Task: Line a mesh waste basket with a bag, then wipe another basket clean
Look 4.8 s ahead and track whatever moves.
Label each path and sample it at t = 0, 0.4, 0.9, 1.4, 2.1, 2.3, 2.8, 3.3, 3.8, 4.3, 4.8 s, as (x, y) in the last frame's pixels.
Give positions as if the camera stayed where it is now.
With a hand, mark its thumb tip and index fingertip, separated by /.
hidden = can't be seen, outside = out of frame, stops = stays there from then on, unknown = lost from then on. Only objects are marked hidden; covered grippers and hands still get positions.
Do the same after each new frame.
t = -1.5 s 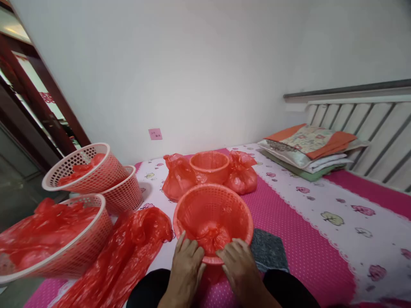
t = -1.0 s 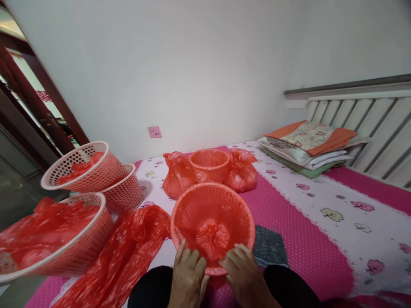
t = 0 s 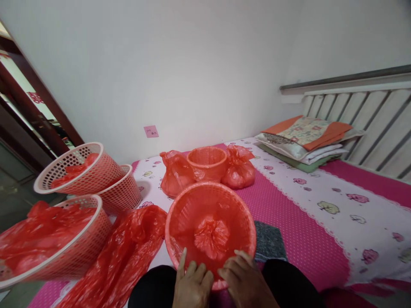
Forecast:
pink mesh waste basket: (211, 237) (198, 226) (202, 228) (203, 228) (205, 229) (205, 230) (204, 230) (201, 228) (201, 227) (201, 231) (203, 228)
red plastic liner bag: (211, 237) (201, 229) (197, 217) (199, 220) (203, 225) (203, 227) (203, 220) (201, 223) (200, 222) (200, 225) (203, 220)
left hand: (203, 276)/(209, 284) (190, 259)/(195, 266) (178, 222)/(175, 234) unknown
right hand: (229, 274)/(218, 274) (250, 256)/(243, 237) (246, 261)/(239, 248) (233, 255)/(224, 243) (238, 222)/(227, 210) (231, 217)/(220, 210) (214, 229)/(206, 223) (231, 224)/(218, 214) (218, 231)/(209, 228) (232, 222)/(220, 212) (219, 227)/(208, 220)

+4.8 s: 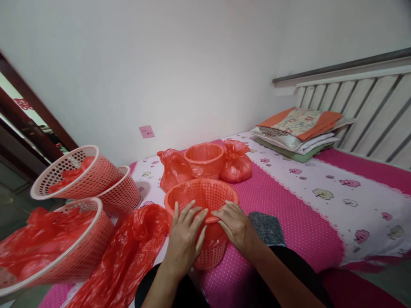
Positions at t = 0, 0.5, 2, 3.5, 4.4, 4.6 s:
pink mesh waste basket: (204, 222) (200, 221) (194, 218) (190, 220) (196, 227) (196, 227)
red plastic liner bag: (203, 214) (200, 214) (196, 211) (194, 213) (196, 217) (196, 218)
left hand: (199, 225)/(207, 212) (191, 215)/(195, 221) (194, 205)/(197, 206) (187, 216)/(193, 216) (182, 223)/(186, 213) (196, 224)/(192, 208)
right hand: (219, 219)/(208, 213) (228, 211)/(219, 202) (221, 218)/(223, 218) (232, 201)/(232, 194) (206, 215)/(207, 207) (203, 216)/(204, 208)

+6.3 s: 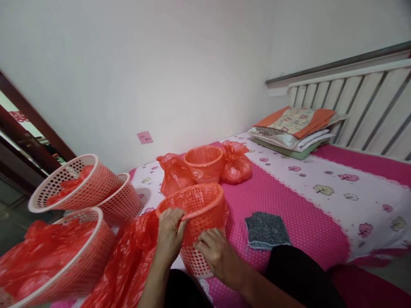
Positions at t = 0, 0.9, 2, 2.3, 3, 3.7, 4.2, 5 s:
pink mesh waste basket: (196, 228) (195, 232) (189, 231) (193, 232) (213, 237) stops
red plastic liner bag: (196, 216) (195, 223) (189, 225) (192, 225) (210, 221) (210, 223) stops
left hand: (187, 215)/(185, 225) (179, 229)/(179, 237) (191, 244)/(193, 220) (204, 237)/(203, 221) (189, 221)/(198, 218) (190, 225)/(194, 227) (191, 231)/(196, 225) (209, 225)/(208, 234)
right hand: (197, 249)/(196, 252) (231, 211)/(232, 207) (207, 225)/(200, 222) (204, 233)/(202, 224) (234, 210)/(235, 211) (241, 206)/(234, 199) (232, 213)/(227, 214) (246, 213)/(246, 210)

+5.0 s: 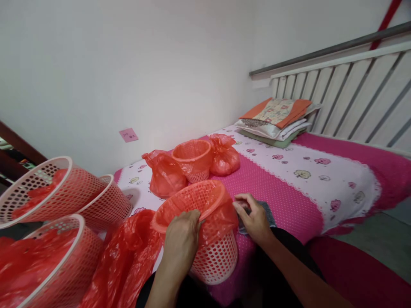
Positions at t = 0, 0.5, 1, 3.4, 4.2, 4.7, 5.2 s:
pink mesh waste basket: (202, 231) (202, 232) (192, 209) (205, 230) (206, 228) (203, 224) (194, 216)
red plastic liner bag: (202, 218) (202, 221) (192, 207) (203, 228) (204, 226) (202, 222) (194, 216)
left hand: (198, 218)/(198, 227) (202, 232)/(201, 235) (193, 240)/(198, 248) (216, 273)/(214, 273) (214, 268)/(214, 272) (211, 259)/(212, 265) (199, 247)/(200, 250)
right hand: (234, 203)/(234, 200) (232, 212)/(236, 217) (237, 199)/(231, 193) unknown

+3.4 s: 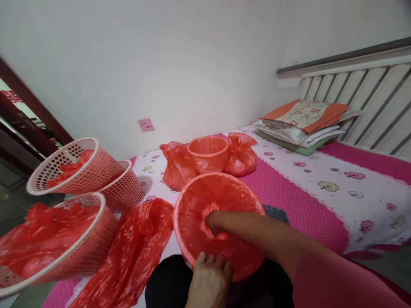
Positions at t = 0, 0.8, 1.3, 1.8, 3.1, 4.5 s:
pink mesh waste basket: (218, 227) (219, 224) (216, 220) (208, 211) (200, 207) (201, 209)
red plastic liner bag: (216, 224) (217, 223) (214, 219) (208, 211) (202, 207) (203, 209)
left hand: (227, 271)/(225, 271) (224, 266)/(224, 269) (223, 256)/(223, 262) (212, 242)/(213, 246) (226, 229)/(223, 219) (214, 229)/(220, 229)

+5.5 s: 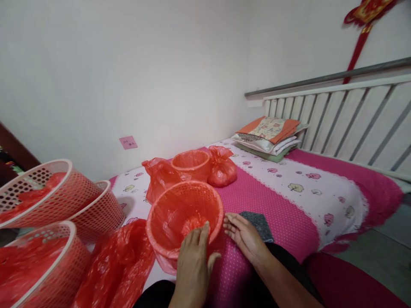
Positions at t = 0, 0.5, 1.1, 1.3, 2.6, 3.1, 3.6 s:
pink mesh waste basket: (186, 226) (187, 224) (189, 226) (189, 228) (190, 235) (194, 233) (196, 234)
red plastic liner bag: (187, 226) (188, 225) (190, 227) (191, 229) (192, 236) (195, 231) (196, 233)
left hand: (209, 247)/(207, 227) (126, 222)/(129, 216) (161, 219)/(153, 205) (163, 222)/(154, 205) (159, 223)/(156, 211) (162, 219)/(157, 209) (162, 223)/(157, 209)
right hand: (227, 216)/(226, 215) (234, 196)/(232, 191) (215, 206)/(211, 189) (216, 208)/(214, 190) (222, 220)/(216, 198) (225, 215)/(219, 194) (227, 218)/(221, 197)

